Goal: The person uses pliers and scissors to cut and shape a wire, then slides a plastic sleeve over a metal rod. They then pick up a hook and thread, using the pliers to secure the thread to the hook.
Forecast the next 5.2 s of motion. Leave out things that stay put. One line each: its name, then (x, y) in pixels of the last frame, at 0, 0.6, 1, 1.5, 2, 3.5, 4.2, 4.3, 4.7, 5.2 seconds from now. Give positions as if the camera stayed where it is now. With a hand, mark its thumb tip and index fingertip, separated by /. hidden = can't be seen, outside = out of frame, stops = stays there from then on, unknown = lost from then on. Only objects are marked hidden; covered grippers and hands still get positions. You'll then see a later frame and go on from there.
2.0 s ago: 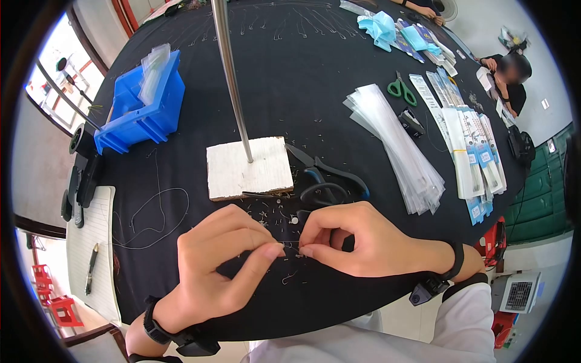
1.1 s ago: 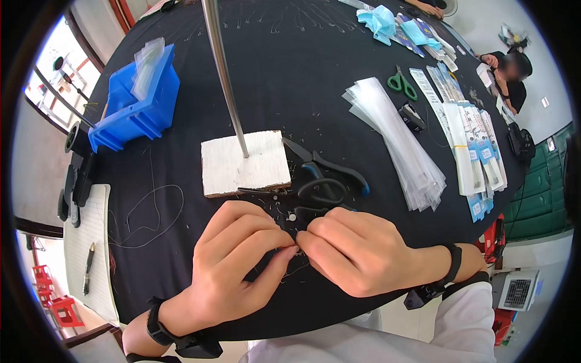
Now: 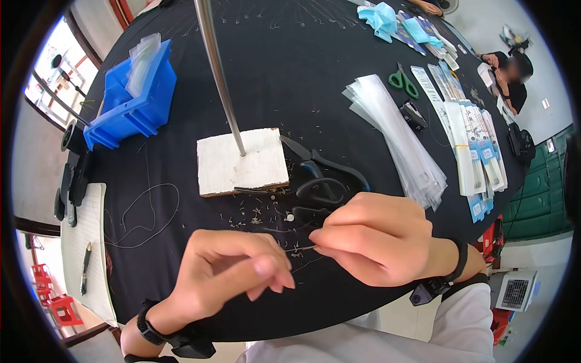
fishing hook with thin thread: (300, 249) (277, 282) (266, 288) (273, 235) (282, 265) (299, 251) (263, 210) (257, 202) (255, 201) (258, 253)
left hand: (271, 259)/(284, 276) (186, 190)/(258, 155) (229, 210)/(286, 180) (216, 226)/(316, 300) (228, 210)/(291, 229) (289, 257)/(302, 268) (247, 211)/(271, 240) (242, 205)/(261, 231) (238, 207)/(259, 231) (233, 204)/(260, 223)
right hand: (321, 243)/(325, 238) (315, 293)/(309, 289) (314, 344)/(299, 344) (312, 227)/(312, 222) (314, 270)/(307, 263) (329, 248)/(326, 242) (305, 247)/(291, 225) (290, 269)/(277, 252) (275, 271)/(272, 278) (290, 278)/(285, 279)

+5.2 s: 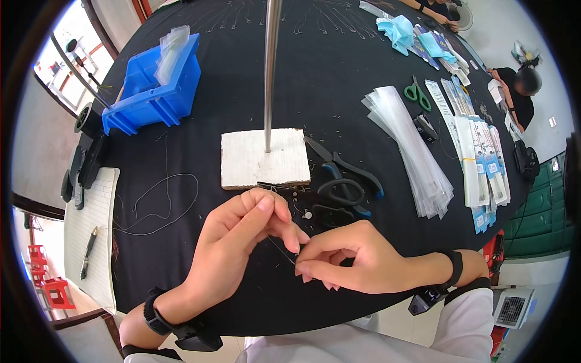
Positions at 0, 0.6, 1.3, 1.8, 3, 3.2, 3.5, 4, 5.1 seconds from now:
black pliers with blue-trimmed handles: (340, 162) (340, 162) (340, 162) (340, 162) (340, 162) (340, 162) (338, 166) (339, 202) (337, 214)
black scissors: (330, 197) (330, 197) (330, 197) (330, 197) (330, 197) (320, 195) (317, 213) stops
fishing hook with thin thread: (280, 245) (278, 230) (310, 244) (314, 249) (303, 229) (298, 223) (296, 219) (308, 234) (278, 199)
left hand: (261, 195)/(285, 215) (258, 195)/(277, 222) (300, 246)/(310, 270) (302, 256)/(307, 274) (292, 235)/(304, 251) (287, 230)/(300, 246) (285, 227)/(298, 242) (295, 241)/(308, 253) (267, 204)/(280, 234)
right hand: (307, 271)/(301, 273) (313, 251)/(312, 250) (322, 245)/(315, 223) (340, 243)/(331, 241) (356, 188)/(353, 169) (357, 192)/(352, 173) (344, 203)/(352, 181) (329, 234)/(330, 221) (335, 229)/(336, 210)

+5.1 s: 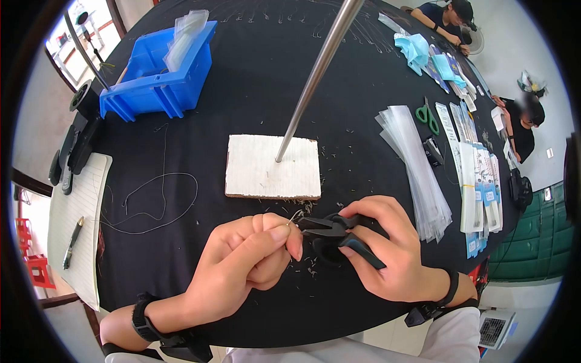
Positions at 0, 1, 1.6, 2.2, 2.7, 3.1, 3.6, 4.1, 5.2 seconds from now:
black pliers with blue-trimmed handles: (345, 233) (353, 243) (360, 251) (356, 254) (356, 247) (365, 224) (365, 210) (355, 234) (332, 264)
fishing hook with thin thread: (295, 219) (304, 230) (311, 250) (311, 251) (309, 236) (290, 213) (286, 216) (316, 252) (297, 251)
left hand: (283, 223)/(293, 256) (287, 244)/(293, 262) (291, 256)/(297, 267) (298, 253)/(303, 264) (299, 237)/(299, 267) (283, 211)/(289, 238) (267, 212)/(265, 242) (311, 252)/(305, 284) (315, 273)/(322, 282)
right hand: (343, 249)/(347, 232) (346, 259)/(361, 250) (355, 264)/(377, 248) (351, 267)/(373, 251) (350, 265)/(364, 252) (358, 241)/(366, 233) (365, 224)/(374, 216) (353, 266)/(357, 244) (348, 273)/(350, 261)

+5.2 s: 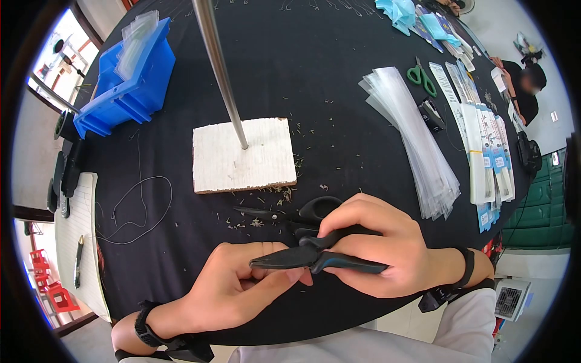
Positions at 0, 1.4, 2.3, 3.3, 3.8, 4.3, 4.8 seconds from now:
black pliers with blue-trimmed handles: (318, 257) (335, 230) (340, 207) (317, 262) (342, 233) (335, 254) (334, 254)
fishing hook with thin thread: (272, 248) (279, 233) (296, 252) (262, 241) (276, 225) (279, 230) (291, 234)
left hand: (294, 271)/(304, 280) (268, 240)/(287, 252) (285, 254)/(301, 263) (295, 268)/(296, 255) (260, 241)/(264, 232) (252, 249)/(250, 249) (254, 252)/(252, 251)
right hand: (335, 268)/(332, 256) (329, 250)/(357, 234) (333, 246)/(335, 226) (332, 262)/(335, 250) (339, 255)/(334, 232) (326, 284)/(324, 264) (323, 280)/(326, 263)

